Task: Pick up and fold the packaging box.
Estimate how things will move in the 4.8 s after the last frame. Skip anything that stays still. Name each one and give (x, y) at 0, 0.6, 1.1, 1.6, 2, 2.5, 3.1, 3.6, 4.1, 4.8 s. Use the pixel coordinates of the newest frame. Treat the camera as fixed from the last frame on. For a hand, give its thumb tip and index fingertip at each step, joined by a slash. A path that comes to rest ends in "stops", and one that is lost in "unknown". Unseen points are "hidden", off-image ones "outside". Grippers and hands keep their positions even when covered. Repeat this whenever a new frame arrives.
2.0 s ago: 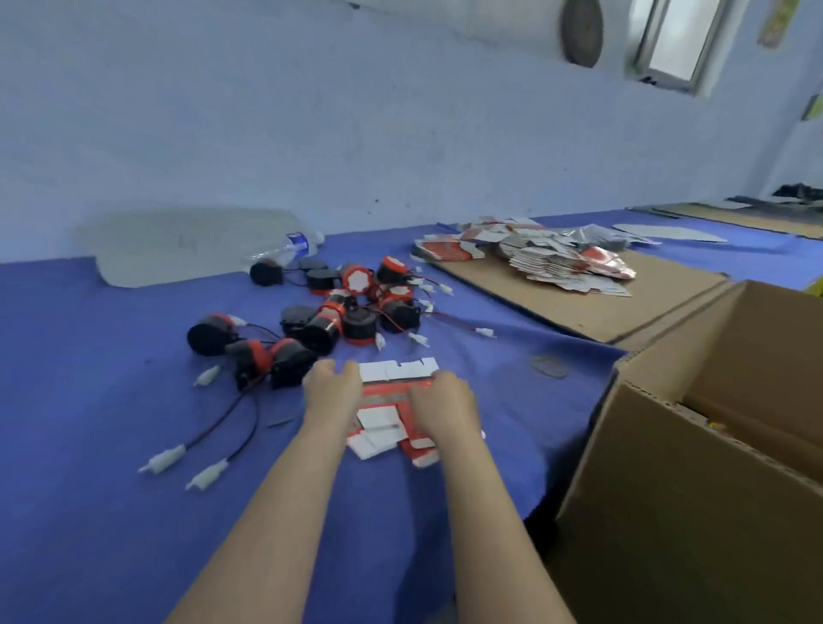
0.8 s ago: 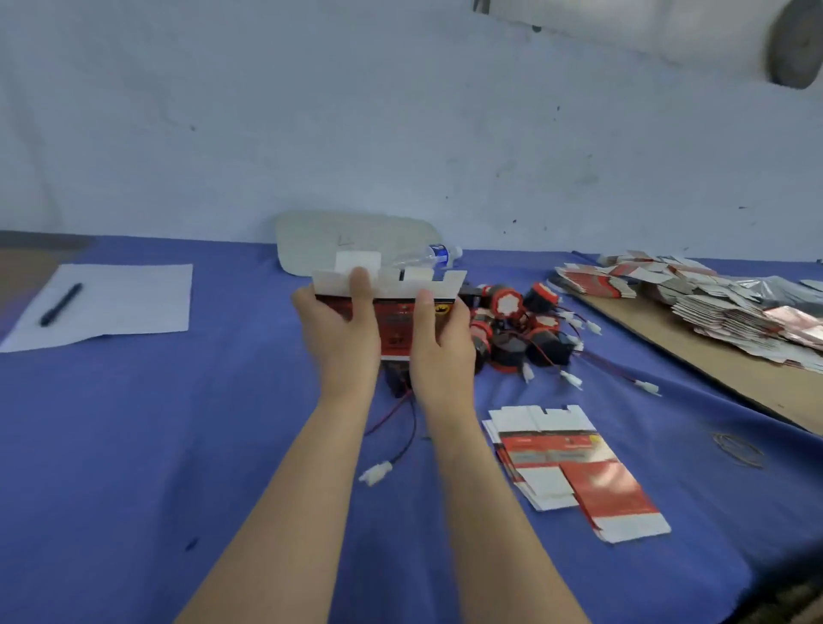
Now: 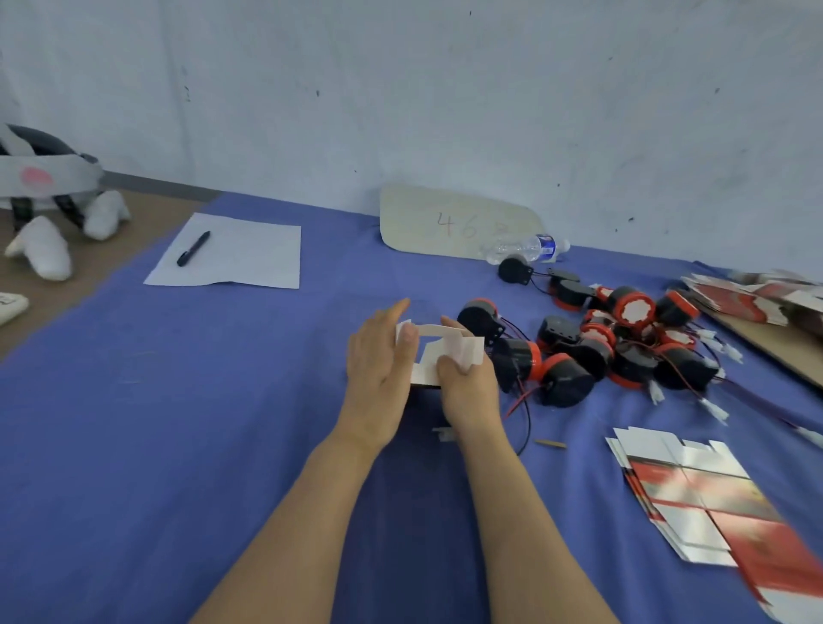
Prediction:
red and white packaging box: (433, 356) (427, 353) (404, 347) (404, 360) (404, 360) (406, 335) (409, 346) (423, 354) (386, 371) (390, 379)
left hand: (411, 321)/(416, 294) (402, 322)/(402, 298) (372, 336)/(372, 295) (370, 328)/(391, 308) (360, 313)/(402, 313) (383, 319)/(395, 317) (395, 318)/(398, 331) (423, 321)/(383, 287) (332, 296)/(367, 314) (342, 297)/(413, 327)
right hand: (449, 368)/(433, 319) (437, 331)/(421, 337) (436, 317)/(412, 314) (411, 340)/(396, 334) (403, 352)/(408, 330) (429, 337)/(434, 298) (433, 333)/(423, 347) (448, 338)/(481, 297) (422, 319)/(404, 345) (418, 342)/(415, 362)

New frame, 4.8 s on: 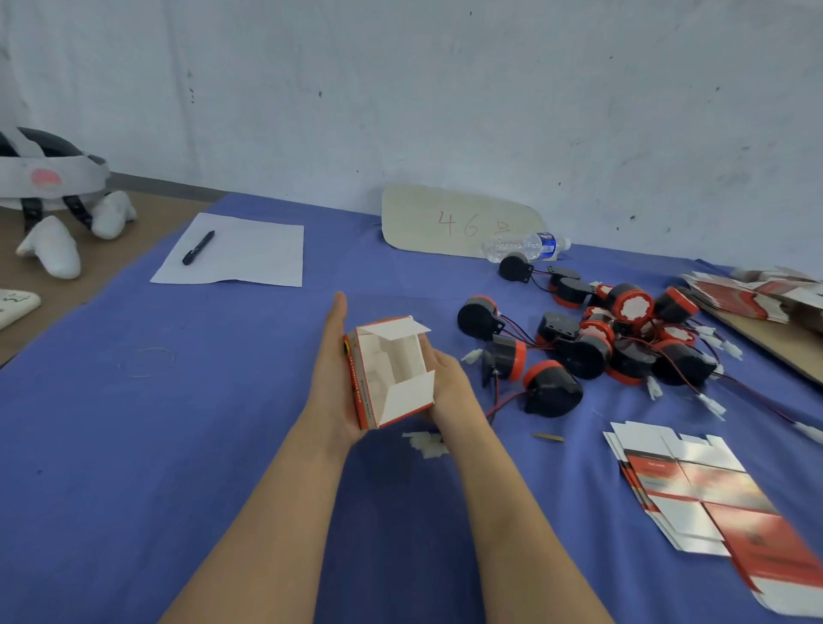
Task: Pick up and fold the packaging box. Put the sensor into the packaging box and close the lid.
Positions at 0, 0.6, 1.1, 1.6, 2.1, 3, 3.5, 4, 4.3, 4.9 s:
red and white packaging box: (390, 373) (412, 351) (405, 362) (394, 351) (394, 348) (403, 357) (402, 352) (423, 368) stops
red and black wired sensor: (505, 358) (505, 358) (505, 358) (496, 335) (384, 327) (407, 348) (396, 354) (404, 360) stops
left hand: (342, 293)/(412, 322) (408, 328)/(390, 340) (349, 344)/(350, 335) (343, 334)/(344, 322) (357, 323)/(375, 342) (374, 333)/(372, 319) (409, 348)/(378, 340) (411, 356)/(397, 336) (414, 355)/(403, 341) (411, 356)/(394, 335)
right hand: (417, 338)/(414, 356) (437, 342)/(435, 329) (457, 349)/(457, 384) (488, 346)/(516, 328) (386, 340)/(396, 307) (414, 337)/(418, 331) (435, 347)/(415, 343) (498, 345)/(490, 340) (467, 317)/(474, 297) (471, 325)/(445, 316)

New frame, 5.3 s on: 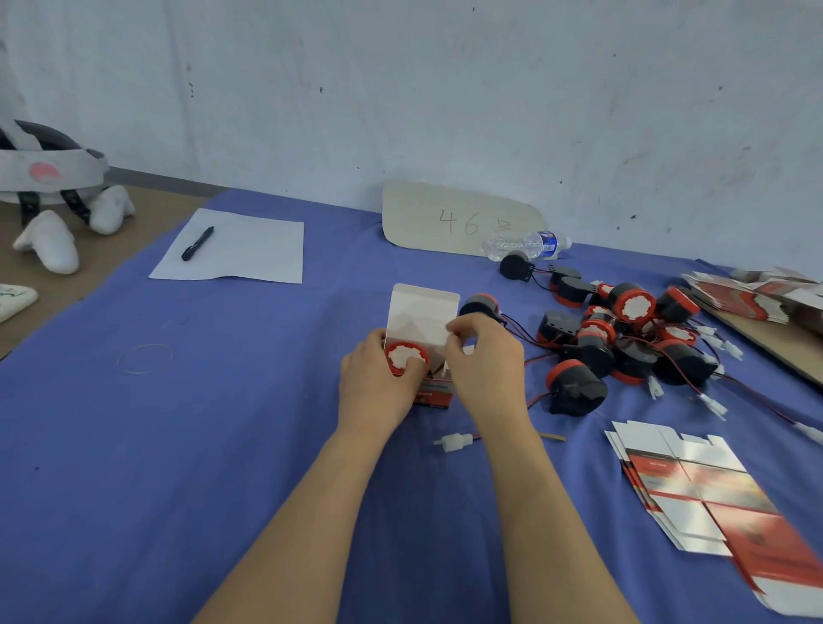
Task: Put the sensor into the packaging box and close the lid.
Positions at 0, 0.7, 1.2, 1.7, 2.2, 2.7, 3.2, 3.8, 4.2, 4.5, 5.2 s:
red and black wired sensor: (406, 359) (406, 357) (405, 357) (406, 357) (407, 357) (407, 358) (408, 357) (409, 358) (409, 357) (410, 357) (424, 353)
left hand: (415, 353)/(398, 334) (417, 351)/(395, 337) (412, 352)/(392, 332) (413, 350)/(392, 333) (413, 350)/(391, 333) (416, 348)/(392, 331) (415, 347)/(391, 331) (415, 349)/(392, 334) (416, 348)/(390, 330) (417, 349)/(391, 330) (431, 351)/(405, 353)
right hand: (456, 335)/(449, 320) (441, 331)/(426, 297) (441, 344)/(419, 322) (468, 343)/(458, 316) (437, 342)/(428, 338) (438, 345)/(432, 345) (436, 342)/(435, 342) (438, 349)/(437, 355) (438, 346)/(449, 343) (449, 347)/(448, 353) (439, 354)/(439, 337)

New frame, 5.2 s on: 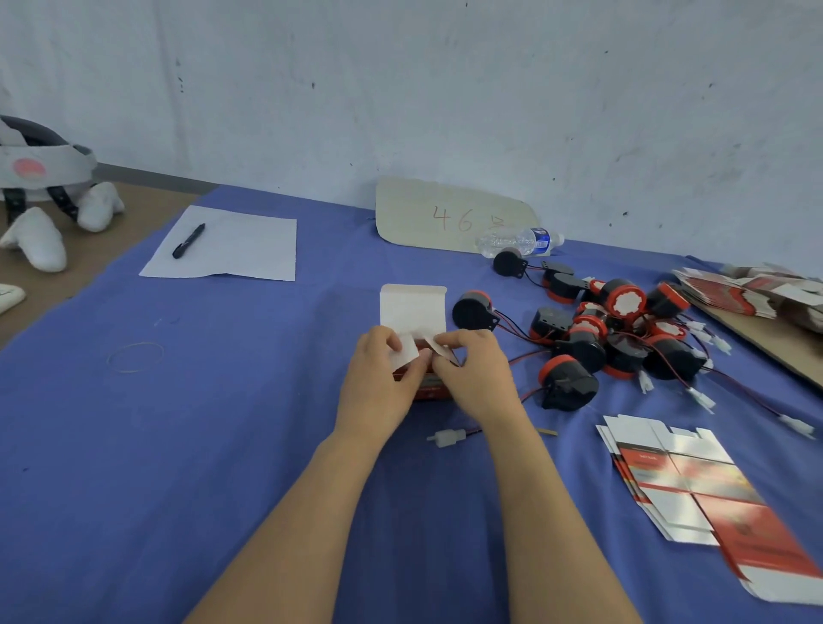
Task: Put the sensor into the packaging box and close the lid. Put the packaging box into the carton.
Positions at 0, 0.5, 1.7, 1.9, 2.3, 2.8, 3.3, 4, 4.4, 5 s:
red and white packaging box: (417, 356) (423, 372) (419, 356) (420, 356) (417, 355) (462, 292) hidden hidden hidden hidden
red and white packaging box: (696, 491) (696, 491) (696, 491) (696, 491) (696, 491) (696, 491) (696, 491) (723, 495) (764, 431) (444, 283)
left hand: (426, 348)/(400, 350) (381, 352)/(407, 332) (402, 344)/(406, 330) (396, 336)/(395, 325) (392, 344)/(389, 330) (431, 282)/(414, 250) unknown
right hand: (434, 352)/(434, 335) (442, 359)/(431, 314) (425, 340)/(428, 326) (442, 335)/(433, 326) (448, 348)/(431, 338) (499, 286)/(493, 273) unknown

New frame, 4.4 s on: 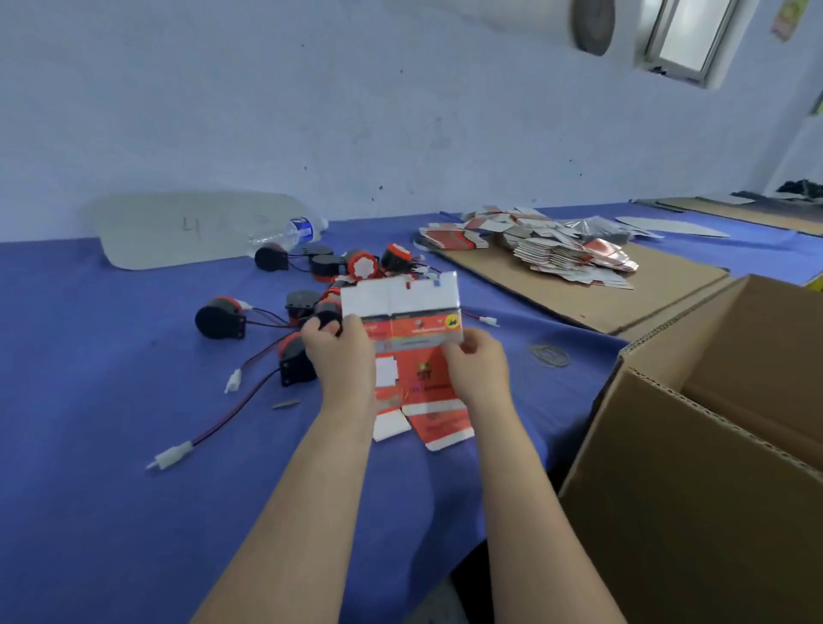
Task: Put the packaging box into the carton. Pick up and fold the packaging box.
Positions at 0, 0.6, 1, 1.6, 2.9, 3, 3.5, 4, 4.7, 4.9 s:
red and white packaging box: (409, 337) (93, 308) (71, 349) (79, 357) (125, 370) (121, 371) (114, 373) (104, 378) (103, 377) (98, 359)
left hand: (347, 320)/(331, 314) (33, 296)/(23, 309) outside/(9, 317) outside/(45, 340) (94, 354)/(88, 337) (83, 357)/(84, 339) (74, 378)/(73, 343) (86, 372)/(55, 334) (64, 359)/(20, 333) (59, 354)/(74, 346)
right hand: (450, 339)/(440, 341) (175, 267)/(142, 309) (130, 312)/(115, 360) (118, 343)/(115, 331) (147, 341)/(135, 349) (138, 341)/(134, 348) (119, 326)/(119, 355) (123, 354)/(116, 336) (137, 334)/(110, 333) (132, 346)/(128, 326)

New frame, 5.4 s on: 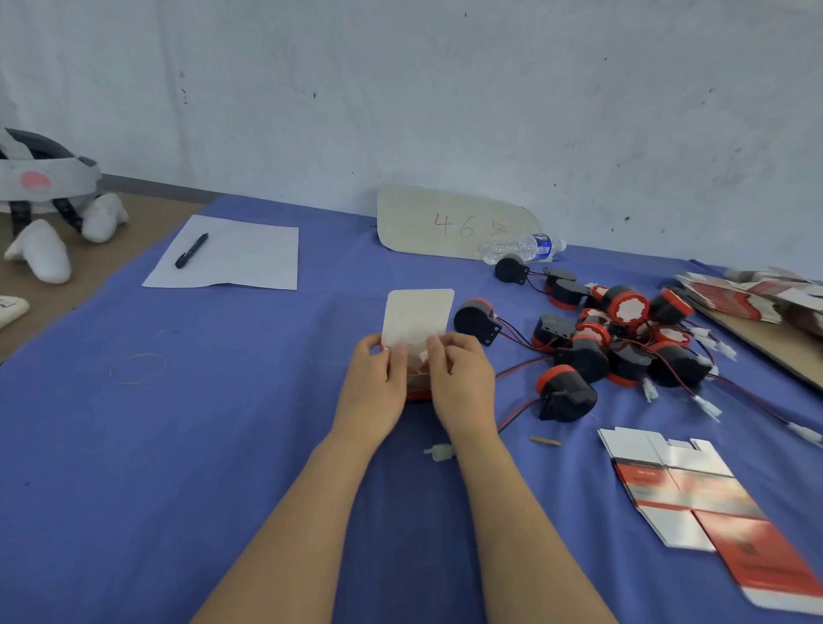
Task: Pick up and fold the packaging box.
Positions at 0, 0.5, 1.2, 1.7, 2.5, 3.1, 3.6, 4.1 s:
red and white packaging box: (417, 354) (419, 365) (393, 337) (400, 332) (424, 348) (419, 364) (408, 360) (412, 361)
red and black wired sensor: (566, 394) (566, 394) (566, 394) (566, 394) (566, 394) (566, 394) (577, 372) (468, 294)
left hand: (400, 345)/(405, 351) (378, 345)/(398, 325) (367, 305)/(388, 306) (375, 299)/(391, 295) (394, 341)/(390, 339) (364, 353)/(381, 348) (383, 347)/(341, 315) (373, 350)/(369, 346)
right hand: (437, 338)/(426, 360) (452, 308)/(446, 319) (445, 309)/(420, 308) (459, 306)/(424, 325) (445, 325)/(463, 309) (472, 352)/(474, 385) (521, 362)/(561, 341) (444, 299)/(472, 269)

